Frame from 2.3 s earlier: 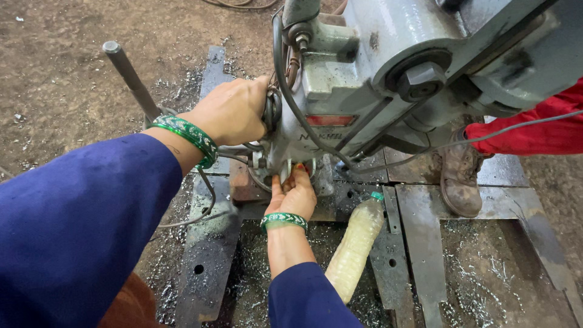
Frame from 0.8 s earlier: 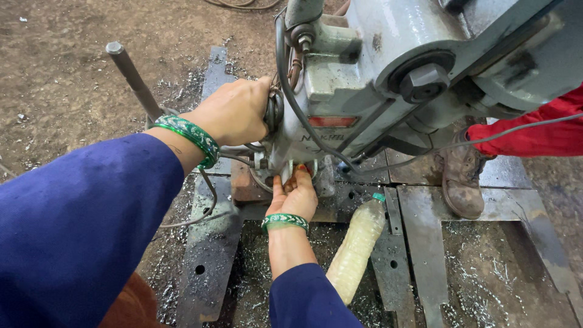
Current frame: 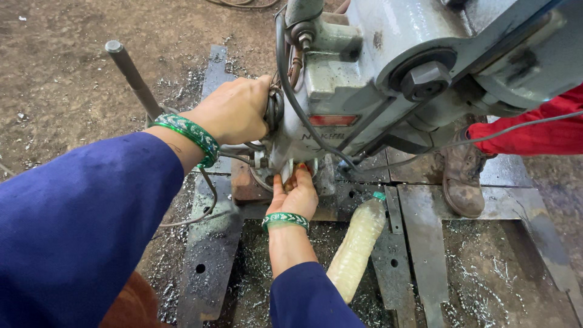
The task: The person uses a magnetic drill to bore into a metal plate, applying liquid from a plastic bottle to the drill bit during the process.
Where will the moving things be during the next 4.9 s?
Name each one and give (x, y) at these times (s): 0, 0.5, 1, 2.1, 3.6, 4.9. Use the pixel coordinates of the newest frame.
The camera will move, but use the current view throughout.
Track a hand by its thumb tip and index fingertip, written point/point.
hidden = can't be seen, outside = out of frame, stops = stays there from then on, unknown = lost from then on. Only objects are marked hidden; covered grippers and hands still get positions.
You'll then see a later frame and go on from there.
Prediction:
right hand: (302, 169)/(302, 164) (302, 169)/(301, 165) (302, 169)/(301, 163) (303, 167)/(301, 163) (299, 169)/(300, 166) (309, 174)/(305, 176)

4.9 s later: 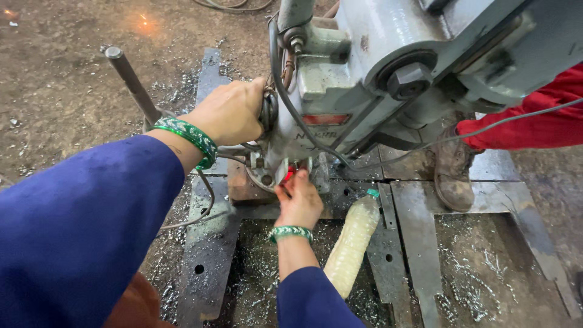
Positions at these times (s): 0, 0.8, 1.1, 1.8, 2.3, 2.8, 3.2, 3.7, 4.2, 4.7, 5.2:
plastic bottle of milky liquid with green cap: (352, 244) (343, 240) (344, 235) (349, 229) (349, 228) (349, 235) (351, 243) stops
right hand: (303, 175)/(300, 177) (332, 253)/(368, 237) (338, 252)/(365, 227) (352, 243)/(366, 213) (351, 242)/(366, 214) (353, 248)/(371, 225) (337, 198)/(345, 197) (296, 168)/(296, 166) (287, 188)/(292, 174) (292, 183)/(290, 189) (289, 180)/(289, 187)

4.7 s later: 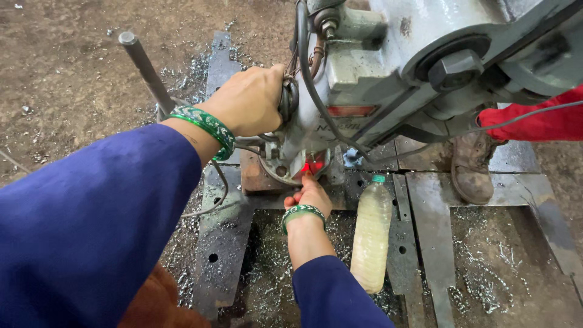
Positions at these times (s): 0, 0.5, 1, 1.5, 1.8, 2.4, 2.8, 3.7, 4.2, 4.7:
right hand: (307, 173)/(306, 179) (305, 170)/(304, 177) (304, 169)/(303, 176) (304, 168)/(303, 176) (310, 167)/(306, 172) (318, 164)/(311, 160) (315, 162)/(312, 158) (312, 161)/(310, 155) stops

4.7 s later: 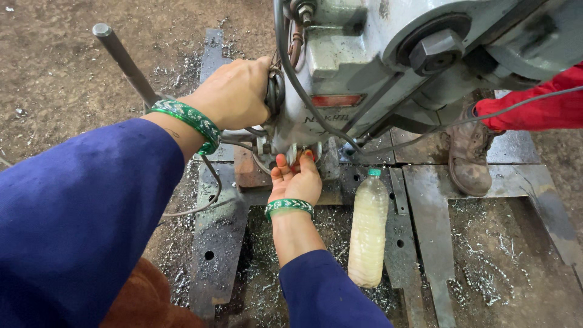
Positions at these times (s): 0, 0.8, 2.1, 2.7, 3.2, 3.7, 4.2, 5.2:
left hand: (260, 104)/(259, 79) (261, 103)/(259, 77) (275, 130)/(254, 91) (274, 119)/(262, 78) (270, 112)/(263, 76) (261, 103)/(262, 72) stops

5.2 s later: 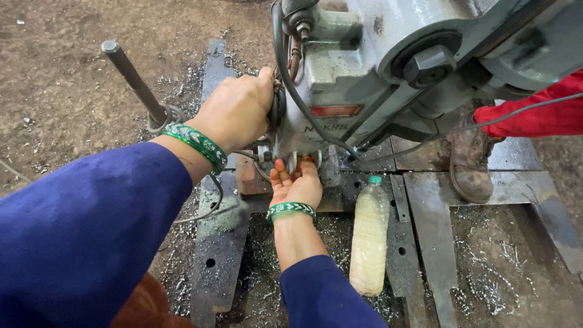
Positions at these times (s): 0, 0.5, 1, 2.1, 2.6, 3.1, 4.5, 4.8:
plastic bottle of milky liquid with green cap: (370, 237) (370, 237) (370, 237) (370, 237) (371, 231) (362, 232) (367, 224) (367, 224)
left hand: (261, 111)/(261, 85) (260, 110)/(261, 85) (260, 112)/(260, 86) (261, 111)/(261, 86) (258, 105)/(261, 85) (259, 105)/(262, 87) (263, 99)/(264, 86) (264, 100)/(264, 87)
right hand: (307, 160)/(304, 155) (306, 160)/(303, 155) (307, 161)/(304, 155) (307, 159)/(302, 156) (356, 232)/(397, 233) (351, 241)/(382, 236) (362, 232)/(384, 219) (362, 232)/(384, 219)

